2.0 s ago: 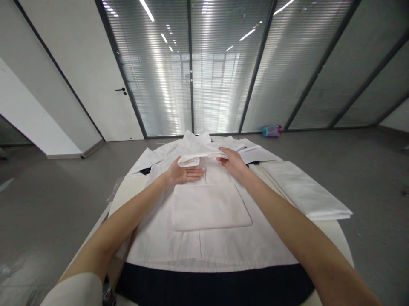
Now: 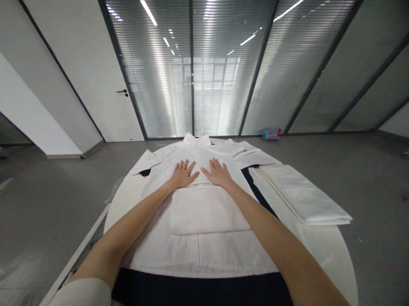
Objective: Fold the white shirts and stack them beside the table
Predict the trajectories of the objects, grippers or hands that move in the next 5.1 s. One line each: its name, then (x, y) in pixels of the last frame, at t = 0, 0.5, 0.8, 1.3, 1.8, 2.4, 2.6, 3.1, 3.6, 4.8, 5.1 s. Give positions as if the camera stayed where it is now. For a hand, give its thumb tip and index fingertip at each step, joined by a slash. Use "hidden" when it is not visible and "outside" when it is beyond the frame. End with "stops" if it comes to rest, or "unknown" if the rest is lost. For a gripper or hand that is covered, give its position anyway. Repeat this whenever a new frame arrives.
folded white shirt: (207, 198) (207, 197) (207, 197) (208, 194) (212, 214) (212, 215) (211, 215) (211, 217) (222, 218) (323, 176) (314, 192)
left hand: (198, 175)/(195, 163) (198, 174)/(193, 164) (186, 169)/(184, 163) (182, 171)/(186, 161) (175, 220)/(186, 219) (216, 218)/(210, 190) (216, 224)/(211, 193) (207, 205)/(203, 186) (201, 231)/(208, 211) (276, 163)/(289, 163) (287, 193)/(292, 180)
right hand: (201, 169)/(210, 161) (208, 165)/(213, 159) (213, 165)/(215, 160) (225, 165)/(223, 160) (242, 224)/(236, 222) (208, 194)/(210, 182) (209, 202)/(214, 185) (211, 198)/(213, 186) (212, 189)/(214, 187) (316, 159)/(309, 164) (311, 182)/(310, 187)

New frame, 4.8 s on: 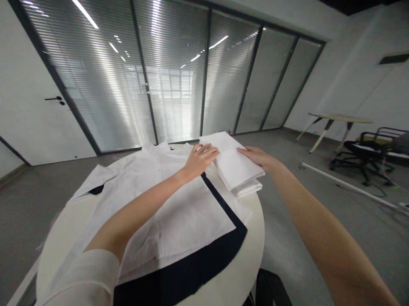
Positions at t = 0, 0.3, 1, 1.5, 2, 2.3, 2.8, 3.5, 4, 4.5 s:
folded white shirt: (231, 160) (238, 172) (238, 173) (236, 171) (244, 170) (235, 172) stops
white button-up shirt: (157, 212) (157, 212) (157, 212) (157, 212) (157, 212) (157, 212) (157, 212) (157, 212) (156, 202) (155, 203)
left hand: (210, 156)/(219, 155) (225, 177)/(228, 168) (235, 174)/(218, 167) (227, 169)/(219, 163) (180, 167)/(182, 166) (130, 182)/(127, 174) (146, 204)/(145, 190) (148, 209)/(148, 193) (148, 209)/(147, 194) (155, 270)/(149, 259)
right hand: (234, 150)/(234, 154) (240, 166)/(241, 170) (239, 163)/(239, 160) (237, 162)/(238, 159) (216, 159)/(215, 155) (175, 172)/(177, 166) (171, 181)/(173, 173) (154, 265)/(148, 248) (165, 254)/(169, 253) (171, 242)/(173, 240)

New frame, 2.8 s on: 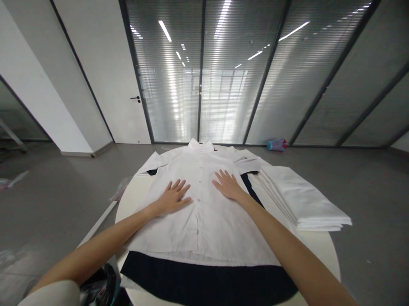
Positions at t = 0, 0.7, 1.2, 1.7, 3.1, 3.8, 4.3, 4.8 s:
left hand: (188, 196)/(188, 183) (190, 202)/(190, 187) (189, 202)/(190, 187) (191, 262)/(188, 248) (141, 184)/(138, 182) (132, 186)/(129, 184) (134, 233)/(138, 216) (119, 243)/(127, 237)
right hand: (213, 182)/(216, 174) (191, 257)/(188, 238) (202, 252)/(205, 253) (211, 244)/(214, 243) (199, 254)/(196, 255) (226, 239)/(221, 233) (270, 240)/(274, 242) (278, 250)/(275, 244)

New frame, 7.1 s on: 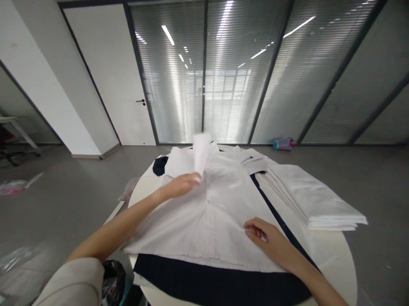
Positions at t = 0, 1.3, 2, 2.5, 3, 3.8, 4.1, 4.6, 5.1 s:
left hand: (192, 184)/(200, 187) (205, 195)/(210, 196) unknown
right hand: (246, 229)/(244, 232) (238, 145)/(229, 147) (270, 170)/(260, 175) (265, 198)/(265, 209) (261, 201)/(260, 208) (257, 203)/(256, 210) stops

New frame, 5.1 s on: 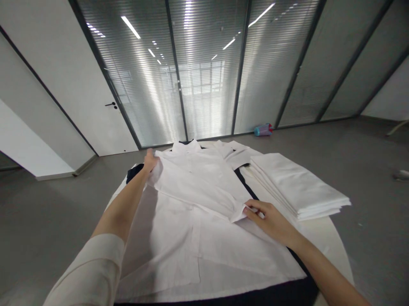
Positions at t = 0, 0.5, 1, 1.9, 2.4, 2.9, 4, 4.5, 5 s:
white button-up shirt: (197, 211) (195, 213) (192, 214) (191, 215) (190, 216) (191, 215) (194, 212) stops
right hand: (242, 208)/(243, 217) (242, 208)/(242, 213) (241, 209)/(242, 214) (242, 210)/(242, 214) (242, 209)/(242, 215) (240, 210)/(240, 215) (240, 213)/(238, 217) (239, 212)/(241, 221) (238, 217)/(239, 224)

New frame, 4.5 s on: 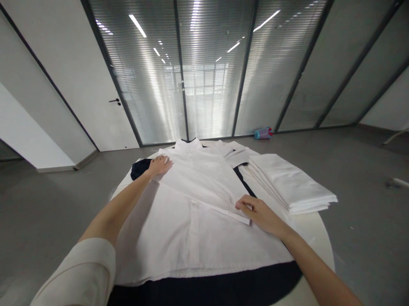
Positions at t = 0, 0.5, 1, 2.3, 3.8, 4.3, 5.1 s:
left hand: (171, 162)/(168, 157) (172, 159)/(168, 153) (151, 176)/(155, 171) (163, 171)/(166, 166) (185, 187)/(189, 177) (171, 177)/(170, 170) (171, 178)/(170, 170)
right hand: (236, 203)/(238, 212) (235, 208)/(236, 215) (234, 214)/(232, 215) (236, 211)/(233, 213) (240, 200)/(241, 209) (236, 207)/(235, 212) (236, 206)/(234, 210)

